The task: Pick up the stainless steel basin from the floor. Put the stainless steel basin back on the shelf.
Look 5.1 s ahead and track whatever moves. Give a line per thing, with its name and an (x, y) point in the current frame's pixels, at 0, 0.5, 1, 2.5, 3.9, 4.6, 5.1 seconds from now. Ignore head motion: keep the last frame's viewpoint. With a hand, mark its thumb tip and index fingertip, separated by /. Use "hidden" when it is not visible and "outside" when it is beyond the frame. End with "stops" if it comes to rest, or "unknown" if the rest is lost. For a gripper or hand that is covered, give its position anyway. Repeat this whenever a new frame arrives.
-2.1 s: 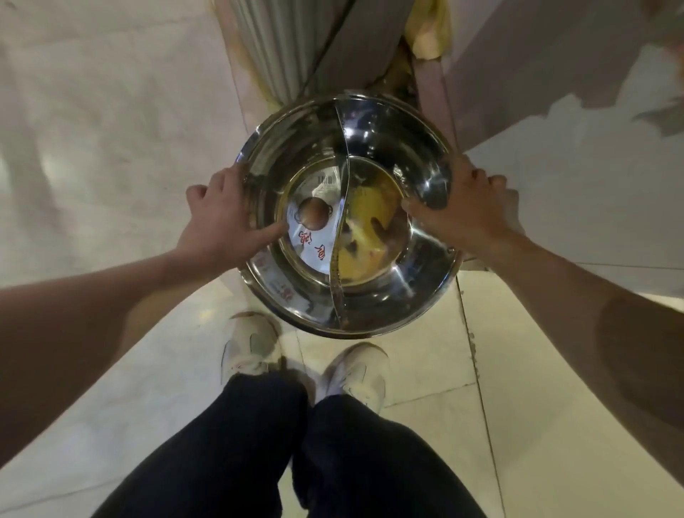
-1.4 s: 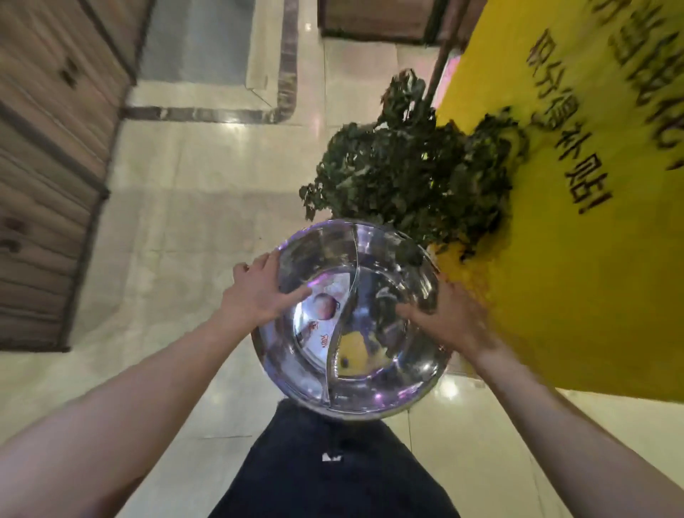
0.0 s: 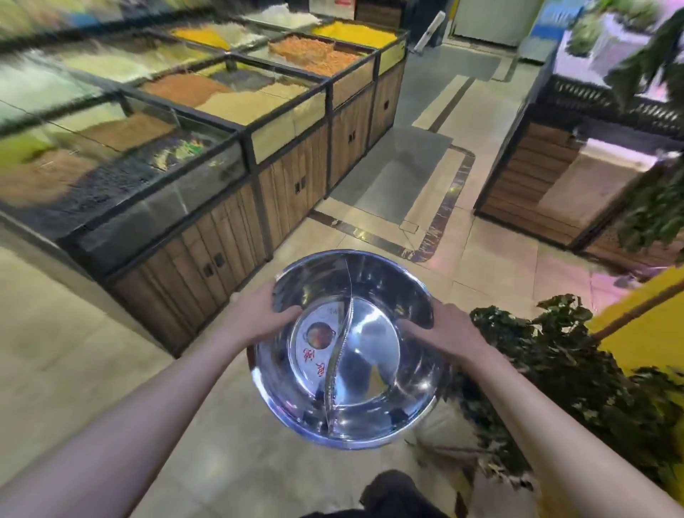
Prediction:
divided stainless steel basin: (347, 348) (294, 295) (194, 307) outside outside outside outside
left hand: (300, 300)/(284, 281) (236, 279)/(213, 267) (111, 326)/(66, 335) outside outside outside outside
right hand: (391, 319)/(410, 305) (322, 253)/(329, 247) (194, 255)/(200, 242) outside outside outside outside

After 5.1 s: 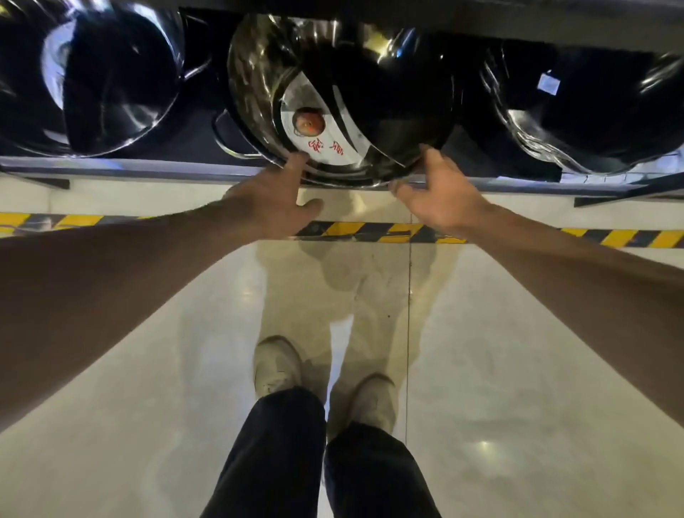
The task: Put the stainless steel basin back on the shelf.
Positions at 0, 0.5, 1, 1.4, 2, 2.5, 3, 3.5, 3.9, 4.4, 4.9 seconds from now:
divided stainless steel basin: (344, 96) (341, 94) (341, 94) (341, 94) (341, 94) (341, 94) (341, 94) (349, 91) (355, 85) stops
divided stainless steel basin: (80, 75) (80, 75) (80, 75) (56, 61) (40, 65) (65, 73) stops
left hand: (320, 202)/(306, 156) (291, 197)/(262, 150) (60, 250)/(34, 215) (33, 191)/(14, 128) (58, 213)/(51, 137) (89, 208)/(92, 155) (270, 198)/(275, 149) (270, 204)/(283, 136) (271, 189)/(283, 118) (274, 205)/(300, 143) (272, 201)/(298, 141)
right hand: (388, 184)/(407, 157) (401, 198)/(424, 167) (217, 241)/(247, 190) (131, 188)/(139, 123) (136, 187)/(134, 119) (173, 201)/(186, 146) (372, 210)/(402, 165) (393, 226)/(407, 163) (385, 214)/(397, 157) (394, 211)/(410, 151) (393, 216)/(402, 153)

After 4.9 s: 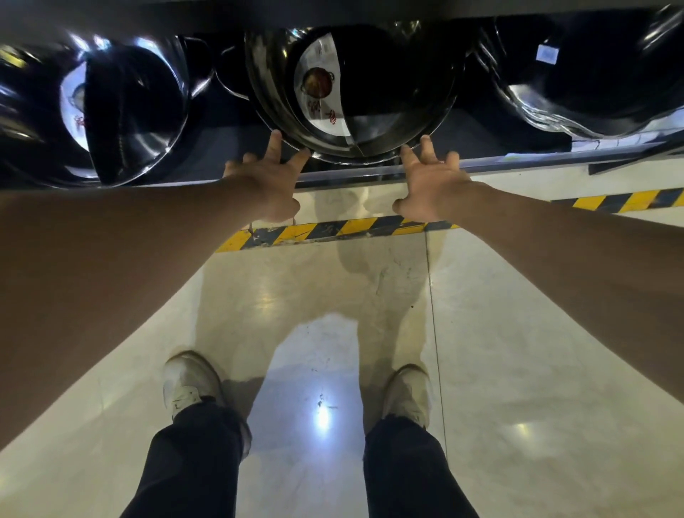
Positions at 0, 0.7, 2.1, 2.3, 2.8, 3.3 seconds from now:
divided stainless steel basin: (356, 85) (367, 114) (367, 114) (367, 114) hidden hidden
left hand: (288, 206)/(306, 146) (431, 171)/(399, 98) outside outside outside outside
right hand: (405, 206)/(407, 144) (645, 163)/(677, 98) outside outside outside outside

